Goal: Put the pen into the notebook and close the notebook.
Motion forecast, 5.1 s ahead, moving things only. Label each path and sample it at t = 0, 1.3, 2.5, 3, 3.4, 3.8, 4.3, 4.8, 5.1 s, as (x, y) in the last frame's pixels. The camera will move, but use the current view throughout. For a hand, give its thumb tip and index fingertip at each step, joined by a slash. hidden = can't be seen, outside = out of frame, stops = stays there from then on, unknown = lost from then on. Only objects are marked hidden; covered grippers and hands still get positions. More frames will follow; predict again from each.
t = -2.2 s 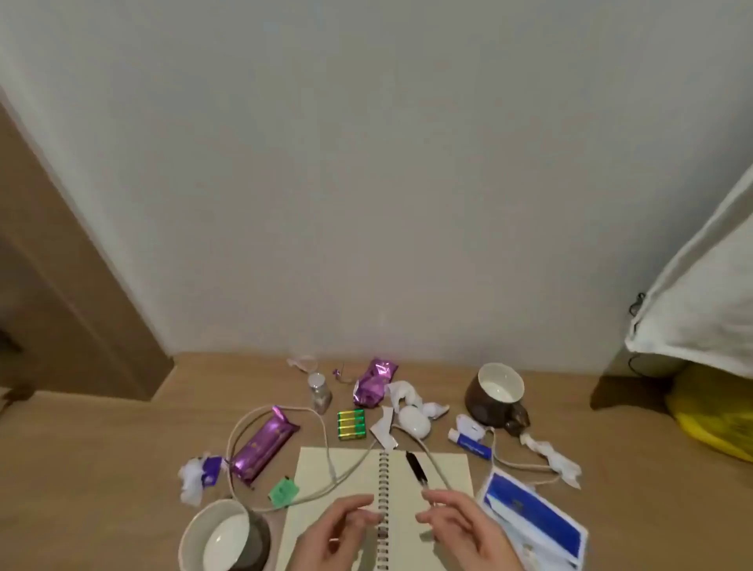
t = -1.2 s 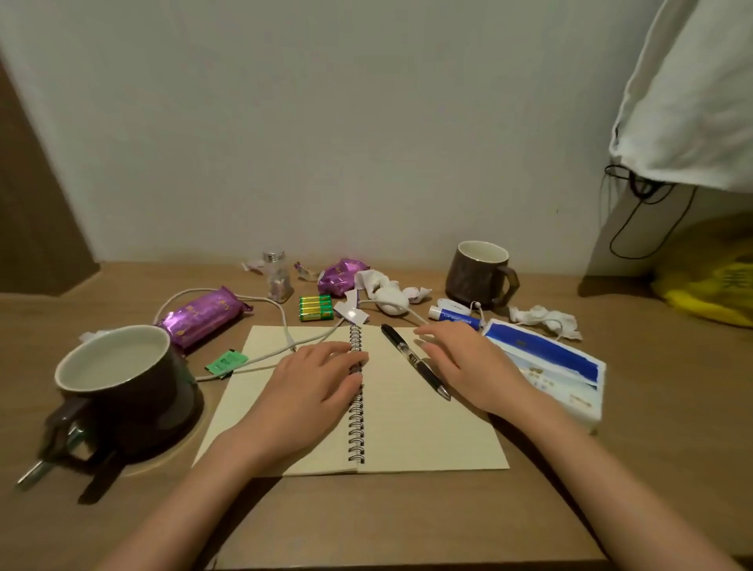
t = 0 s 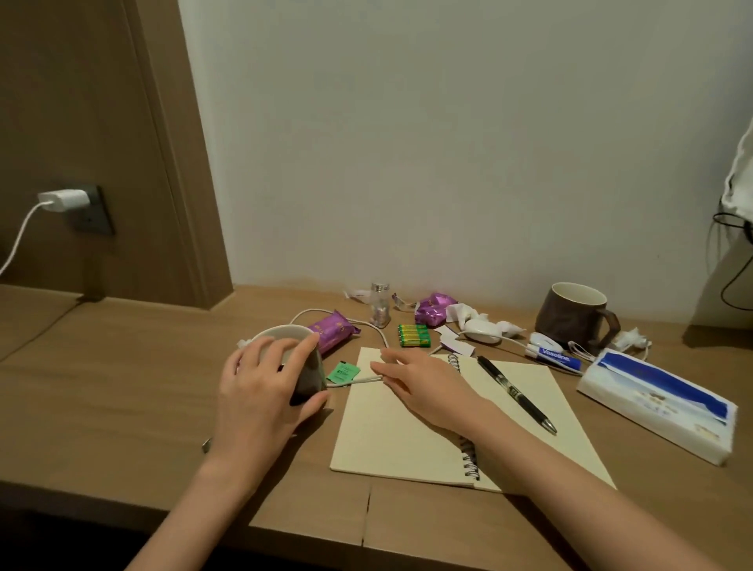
black pen: (516, 394) (510, 392) (547, 363) (524, 371) (509, 382) (511, 406) (512, 408) (513, 406) (519, 407)
spiral notebook with brown cover: (465, 420) (465, 420) (457, 444) (463, 442) stops
dark brown mug: (288, 365) (282, 346) stops
left hand: (321, 402)/(308, 341) (454, 376)/(456, 355) (511, 386)/(503, 370) (503, 363)/(503, 369) (491, 360)/(490, 372) (485, 359)/(484, 371) (474, 357)/(474, 358) (414, 395)/(394, 360) (412, 391)/(396, 357)
right hand: (385, 373)/(373, 361) (498, 371)/(503, 359) (548, 350)/(545, 339) (524, 359)/(519, 343) (503, 366)/(502, 348) (501, 390)/(505, 369) (499, 395)/(499, 365) (492, 394)/(483, 369) (506, 393)/(497, 369)

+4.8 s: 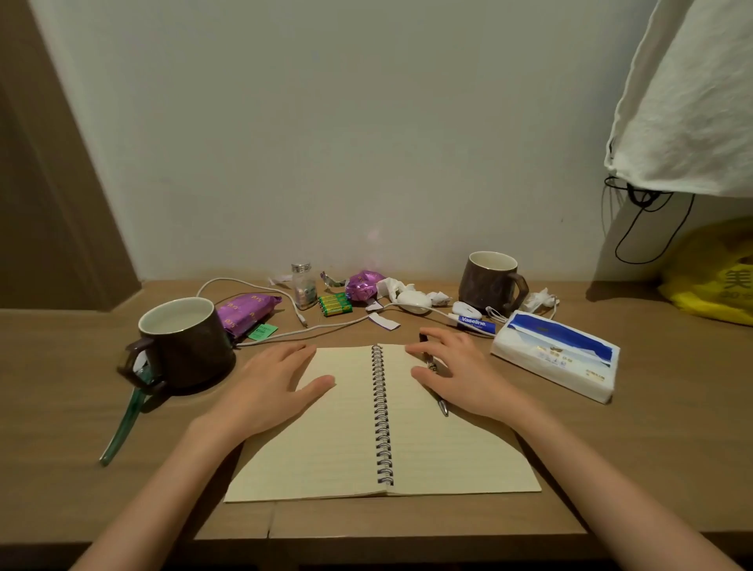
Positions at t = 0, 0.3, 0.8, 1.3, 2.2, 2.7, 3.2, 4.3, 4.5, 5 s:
black pen: (434, 374) (441, 375) (436, 375) (466, 375) (465, 376) (449, 377) (447, 380) hidden hidden hidden
spiral notebook with brown cover: (381, 416) (381, 416) (381, 416) (381, 416) (388, 421) (362, 424) (403, 423) (394, 410) (403, 414) (423, 417)
left hand: (332, 376)/(317, 343) (331, 372)/(319, 340) (331, 368)/(317, 338) (332, 370)/(317, 340) (294, 339)/(271, 312) (287, 353)/(303, 323) (413, 323)/(429, 298) (380, 370)/(377, 343) (387, 378)/(379, 345) (401, 375)/(364, 332)
right hand: (411, 366)/(404, 343) (427, 363)/(419, 341) (423, 351)/(431, 334) (450, 350)/(454, 331) (449, 349)/(452, 330) (442, 343)/(444, 333) (485, 370)/(474, 349) (435, 391)/(447, 344) (447, 383)/(452, 347) (449, 378)/(455, 346)

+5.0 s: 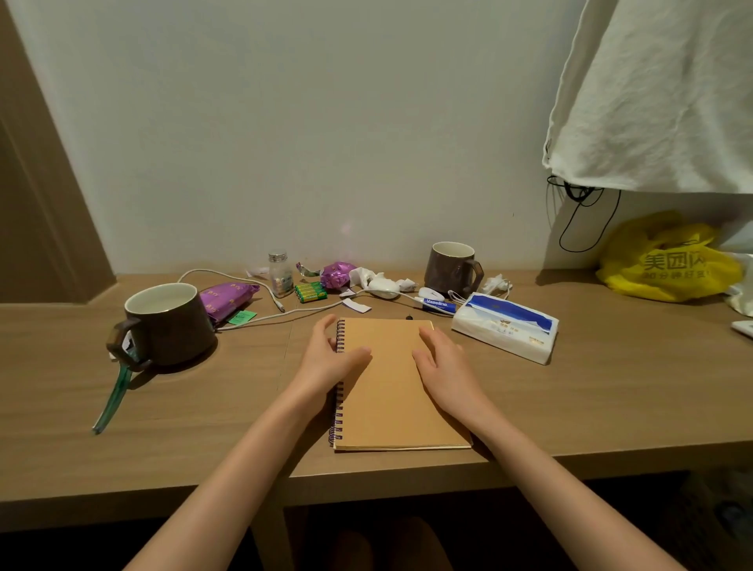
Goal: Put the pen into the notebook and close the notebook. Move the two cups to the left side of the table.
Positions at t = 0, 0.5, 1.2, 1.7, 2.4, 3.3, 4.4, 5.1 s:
spiral notebook with brown cover: (392, 383) (397, 376) (518, 312) (614, 296) (590, 308) (606, 296) (585, 269) (535, 270)
left hand: (371, 346)/(338, 312) (391, 345)/(359, 297) (496, 287)/(463, 240) (550, 279)/(529, 247) (548, 333)/(538, 310) (541, 333)/(533, 311) (511, 312)/(511, 289) (421, 335)/(419, 325)
right hand: (413, 348)/(419, 322) (428, 331)/(437, 308) (535, 276)/(537, 254) (615, 276)/(612, 263) (603, 296)/(601, 292) (575, 345)/(580, 320) (570, 293)/(565, 287) (470, 259)/(464, 273)

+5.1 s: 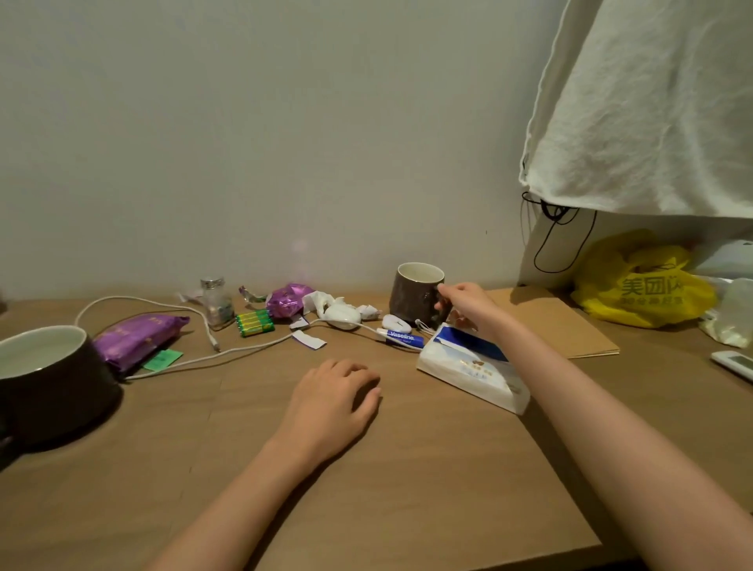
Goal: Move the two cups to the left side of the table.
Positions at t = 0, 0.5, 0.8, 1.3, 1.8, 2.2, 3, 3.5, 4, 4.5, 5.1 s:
dark brown mug: (49, 389) (49, 389) (49, 389) (41, 389) (48, 386) (43, 370) outside outside outside stops
dark brown mug: (418, 293) (419, 283) (400, 259) (281, 286) (233, 314) (199, 294) (13, 266) (23, 291) (25, 293) (25, 287) outside
left hand: (381, 384)/(381, 367) (364, 375)/(368, 353) (228, 347)/(228, 312) outside outside/(33, 401) outside outside outside outside outside outside
right hand: (440, 285)/(433, 301) (438, 270)/(433, 289) (426, 250)/(419, 263) (328, 269)/(320, 295) (282, 295)/(276, 320) (256, 274)/(244, 303) (60, 247)/(46, 266) (62, 269)/(50, 277) (64, 275)/(55, 282) (60, 271)/(57, 279) outside

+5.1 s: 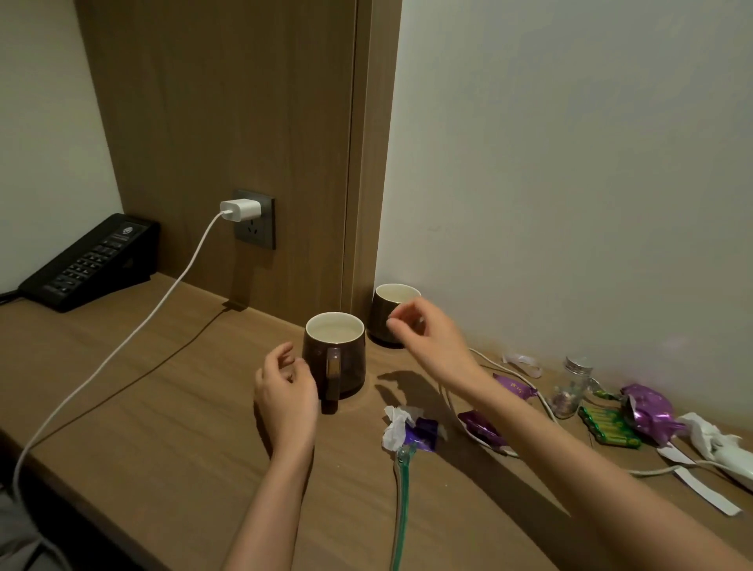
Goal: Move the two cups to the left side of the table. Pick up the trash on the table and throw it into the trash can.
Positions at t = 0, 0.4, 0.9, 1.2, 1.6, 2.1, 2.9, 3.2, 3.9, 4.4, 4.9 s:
dark brown mug: (334, 354) (340, 351) (376, 343) (372, 339) stops
long green hair clip: (401, 509) (401, 509) (401, 509) (401, 509) (401, 509) (401, 509) (401, 509) (401, 509) (485, 521) (530, 542) (530, 542)
left hand: (294, 356)/(291, 340) (316, 360)/(308, 337) (361, 367)/(347, 335) (372, 360)/(343, 326) (380, 355)/(343, 325) (381, 355)/(344, 323) (396, 351)/(370, 319) (439, 441)/(395, 390) (476, 529)/(474, 491) (480, 458)/(471, 431) (428, 433)/(398, 381)
right hand: (390, 318)/(390, 317) (331, 365)/(338, 372) (399, 347)/(401, 336) (403, 340)/(399, 337) (412, 326)/(409, 311) (435, 315)/(433, 304) (520, 361)/(505, 340) (564, 447)/(543, 415) (622, 518)/(592, 488) (626, 510)/(594, 482) (511, 438)/(527, 440)

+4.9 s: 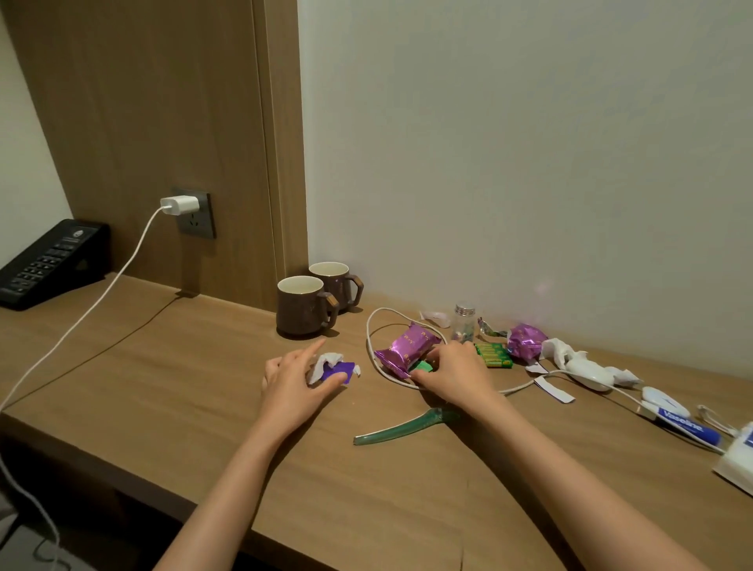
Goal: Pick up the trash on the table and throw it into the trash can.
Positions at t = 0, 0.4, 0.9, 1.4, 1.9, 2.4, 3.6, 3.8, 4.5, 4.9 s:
crumpled white tissue scrap: (324, 365) (325, 367) (302, 358) (202, 565) outside hidden hidden hidden hidden hidden
small green packet: (422, 369) (428, 365) (426, 353) outside outside hidden hidden hidden hidden hidden
small flat violet wrapper: (340, 372) (340, 372) (340, 372) (340, 372) (340, 372) (340, 372) (331, 385) (330, 387) (329, 380) (312, 387)
white paper strip: (554, 390) (554, 390) (554, 390) (554, 390) (554, 390) (554, 390) (554, 390) (548, 385) (548, 400) (489, 414)
left hand: (342, 369)/(320, 334) (328, 370)/(326, 344) (289, 354)/(298, 338) (180, 554)/(214, 536) outside outside (349, 387)/(331, 358) (349, 392)/(337, 363) (346, 395)/(346, 366) (328, 407)/(322, 369)
right hand: (410, 367)/(427, 370) (412, 369)/(426, 356) (431, 345)/(426, 334) outside outside outside (559, 410)/(544, 385) (564, 396)/(559, 374) (554, 403)/(546, 395) (500, 417)/(490, 402)

